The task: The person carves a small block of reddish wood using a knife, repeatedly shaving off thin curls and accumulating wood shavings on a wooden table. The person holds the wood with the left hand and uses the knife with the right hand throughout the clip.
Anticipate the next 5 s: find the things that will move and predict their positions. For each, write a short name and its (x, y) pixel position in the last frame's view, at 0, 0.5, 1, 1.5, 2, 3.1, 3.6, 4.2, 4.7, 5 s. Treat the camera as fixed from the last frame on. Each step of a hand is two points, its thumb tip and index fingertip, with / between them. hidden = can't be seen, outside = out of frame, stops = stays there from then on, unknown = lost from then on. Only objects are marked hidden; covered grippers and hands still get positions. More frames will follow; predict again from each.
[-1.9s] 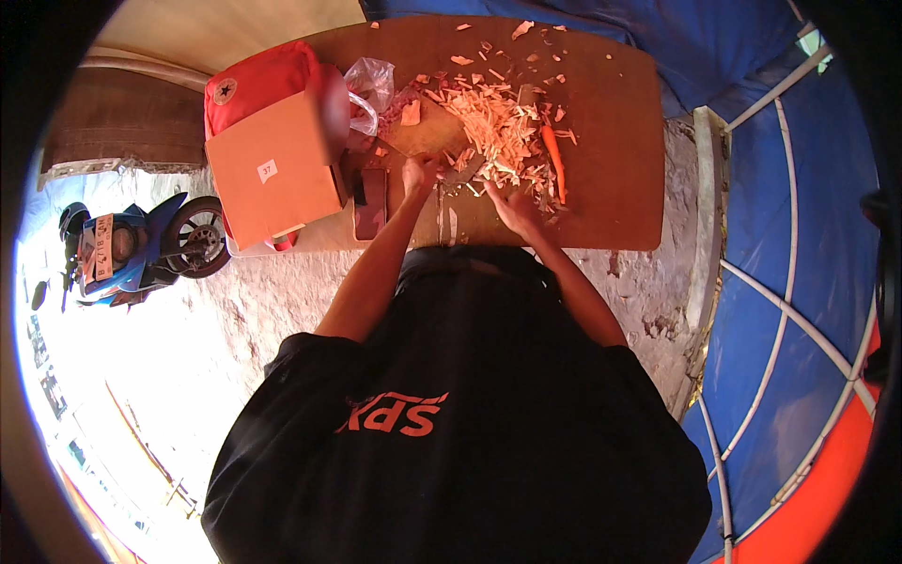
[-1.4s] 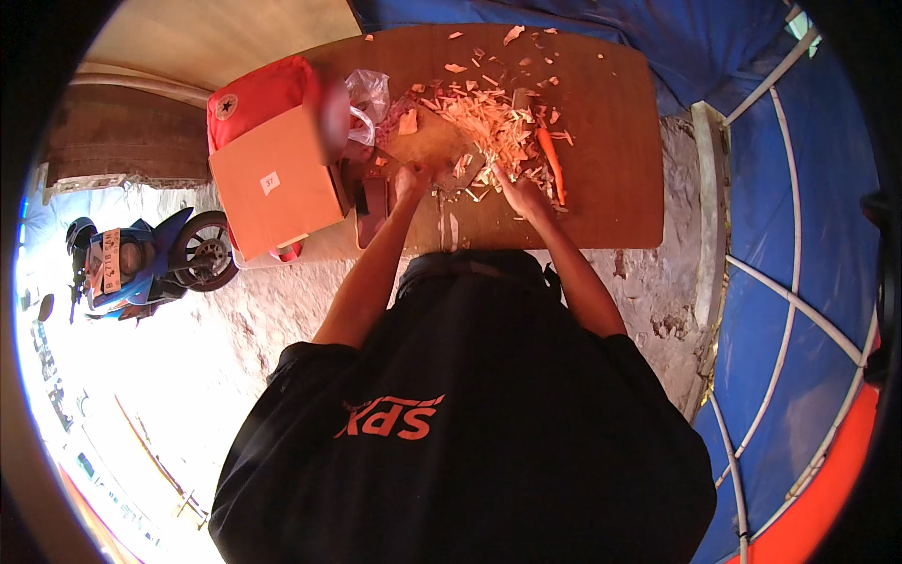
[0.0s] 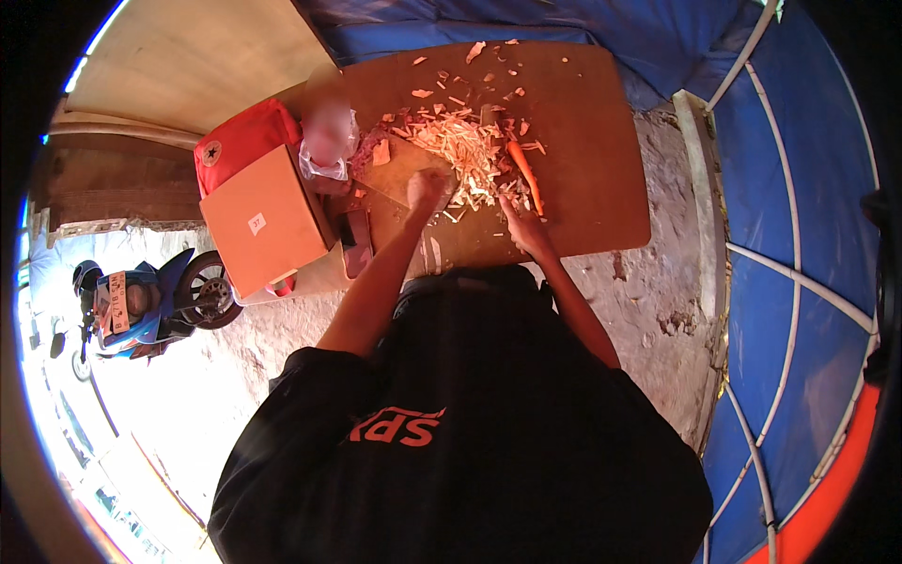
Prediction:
kitchen knife: (496, 185) (450, 197) (437, 194) (437, 197) (431, 192) (431, 191) (436, 194) (434, 194) (427, 187) (450, 187)
left hand: (443, 178)/(442, 179) (412, 177)/(408, 175) (408, 175)/(411, 176) stops
right hand: (503, 199)/(518, 231) (458, 204)/(485, 235) (452, 217)/(476, 236) (454, 217)/(476, 242) (445, 211)/(468, 234) (451, 211)/(474, 235) (454, 213)/(478, 235) (451, 210)/(475, 235) (445, 206)/(469, 229) (462, 211)/(486, 233)

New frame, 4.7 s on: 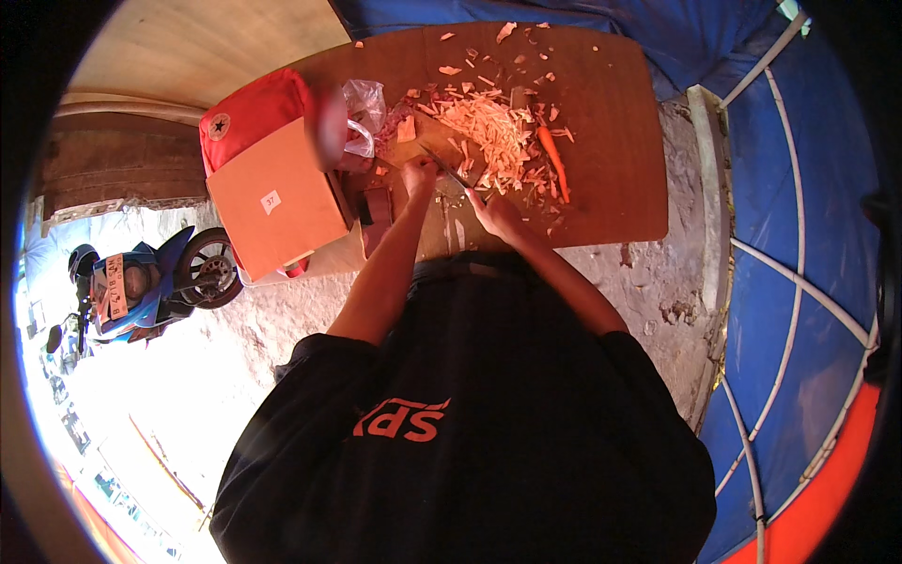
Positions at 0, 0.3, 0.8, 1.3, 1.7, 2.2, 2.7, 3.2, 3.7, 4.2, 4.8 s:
kitchen knife: (451, 172) (475, 173) (460, 182) (453, 174) (473, 177) (461, 183) (461, 183) (460, 185) (456, 181) (475, 185) (462, 186)
right hand: (470, 192)/(492, 217) (488, 199)/(508, 222) (478, 202)/(499, 224) (472, 196)/(493, 217) (484, 191)/(507, 212) (474, 203)/(496, 221) (479, 202)/(499, 225) (477, 196)/(503, 219) (470, 195)/(492, 218) (490, 203)/(512, 221) (478, 197)/(501, 222)

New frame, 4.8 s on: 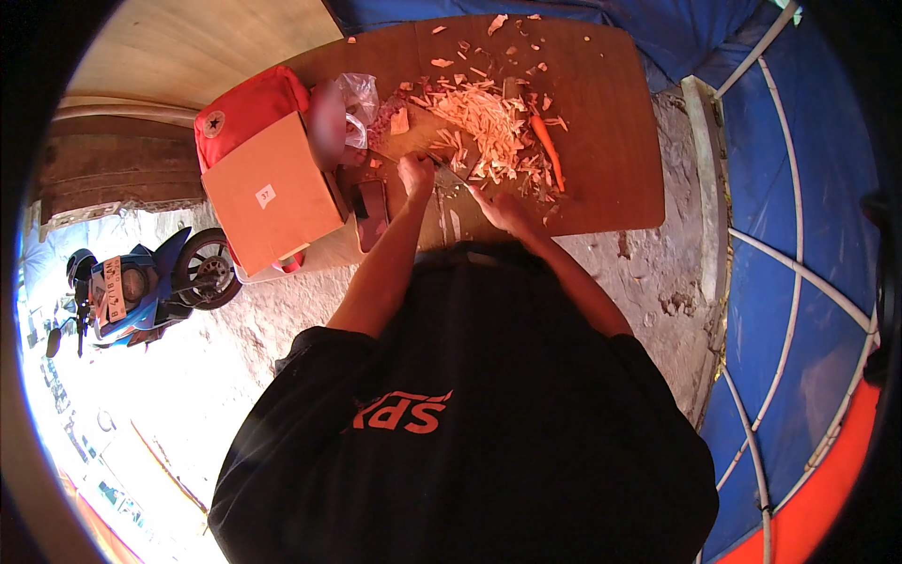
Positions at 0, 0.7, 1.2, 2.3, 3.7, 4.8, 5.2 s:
kitchen knife: (457, 176) (464, 176) (460, 180) (473, 161) (479, 168) (471, 179) (480, 175)
rectangular orange carrot block: (399, 121) (399, 121) (399, 121) (399, 121) (401, 119) (419, 148) (425, 149)
left hand: (425, 160)/(428, 159) (426, 157)/(430, 158) (424, 159)/(426, 159) (411, 159)/(416, 161) (413, 122)/(377, 119) (423, 150)/(417, 155) (417, 142)/(417, 144)

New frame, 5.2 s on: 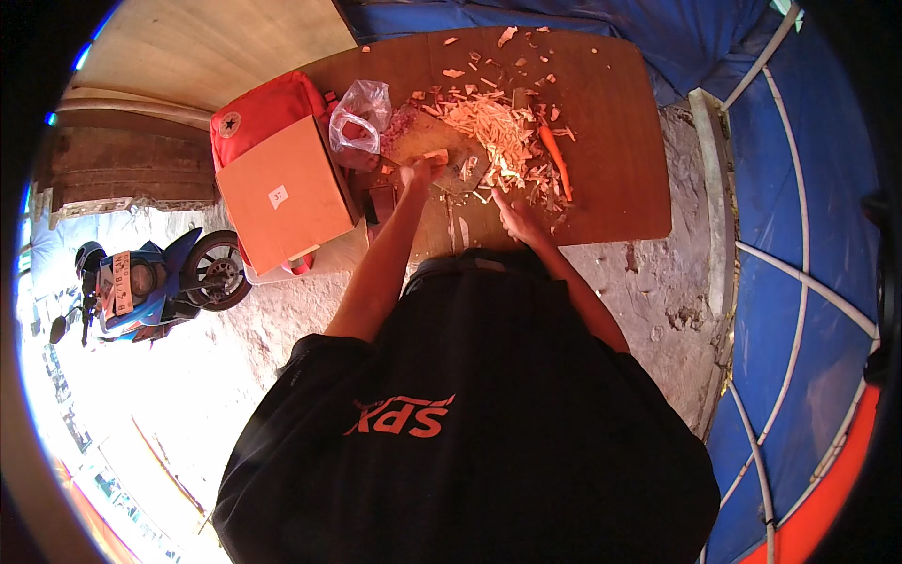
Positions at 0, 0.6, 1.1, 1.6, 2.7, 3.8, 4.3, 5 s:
kitchen knife: (489, 183) (464, 185) (458, 175) (458, 178) (448, 177) (487, 171) (497, 189) (490, 187)
left hand: (428, 150)/(428, 152) (439, 166)/(429, 163) (442, 165)/(435, 161) (439, 166)/(439, 165) (437, 170)/(437, 169) (429, 166)/(423, 152) (464, 157)/(459, 151) (451, 169)/(445, 157)
right hand: (491, 201)/(508, 223) (479, 200)/(496, 230) (477, 201)/(483, 202) (481, 203)/(485, 204) (449, 186)/(458, 193) (504, 197)/(511, 198) (512, 219)/(513, 214) (506, 204)/(504, 207)

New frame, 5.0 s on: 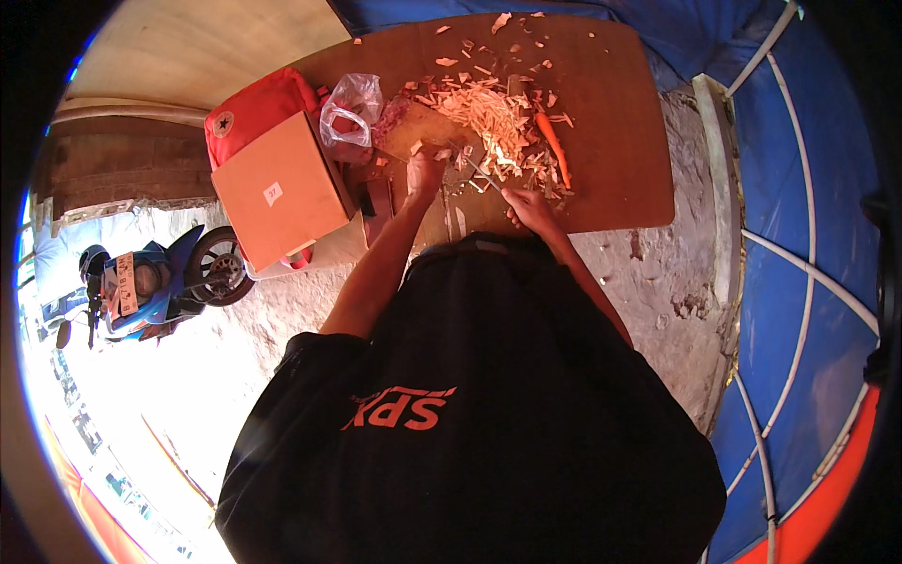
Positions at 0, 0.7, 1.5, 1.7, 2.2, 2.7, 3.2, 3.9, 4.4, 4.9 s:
kitchen knife: (486, 176) (476, 179) (482, 182) (480, 176) (479, 181) (472, 174) (482, 178) (478, 183) (475, 176) (466, 170)
right hand: (503, 193)/(501, 196) (496, 199)/(510, 222) (500, 199)/(514, 223) (497, 190)/(509, 213) (496, 194)/(509, 219) (487, 183)/(500, 205) (499, 193)/(509, 215) (494, 194)/(508, 219) (491, 183)/(505, 208) (480, 178)/(494, 201)

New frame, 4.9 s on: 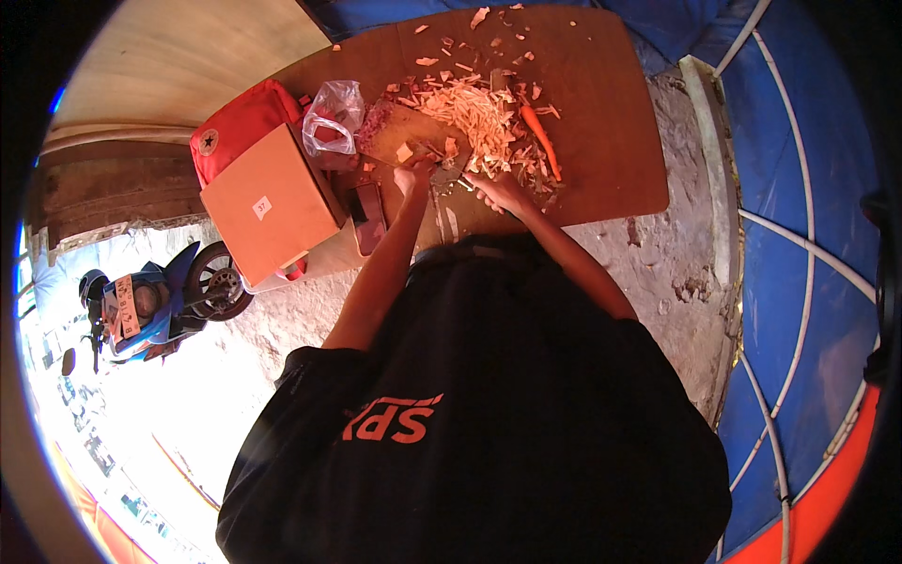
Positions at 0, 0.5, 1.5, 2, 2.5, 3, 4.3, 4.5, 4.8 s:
kitchen knife: (454, 169) (466, 174) (459, 174) (470, 178) (463, 180) (463, 184) (467, 185) (462, 181) (459, 178)
right hand: (469, 177)/(485, 198) (479, 184)/(496, 205) (472, 180)/(490, 202) (491, 193)/(507, 213) (481, 189)/(498, 214) (479, 195)/(496, 218) (482, 197)/(496, 220) (477, 195)/(493, 213) (474, 187)/(489, 210)

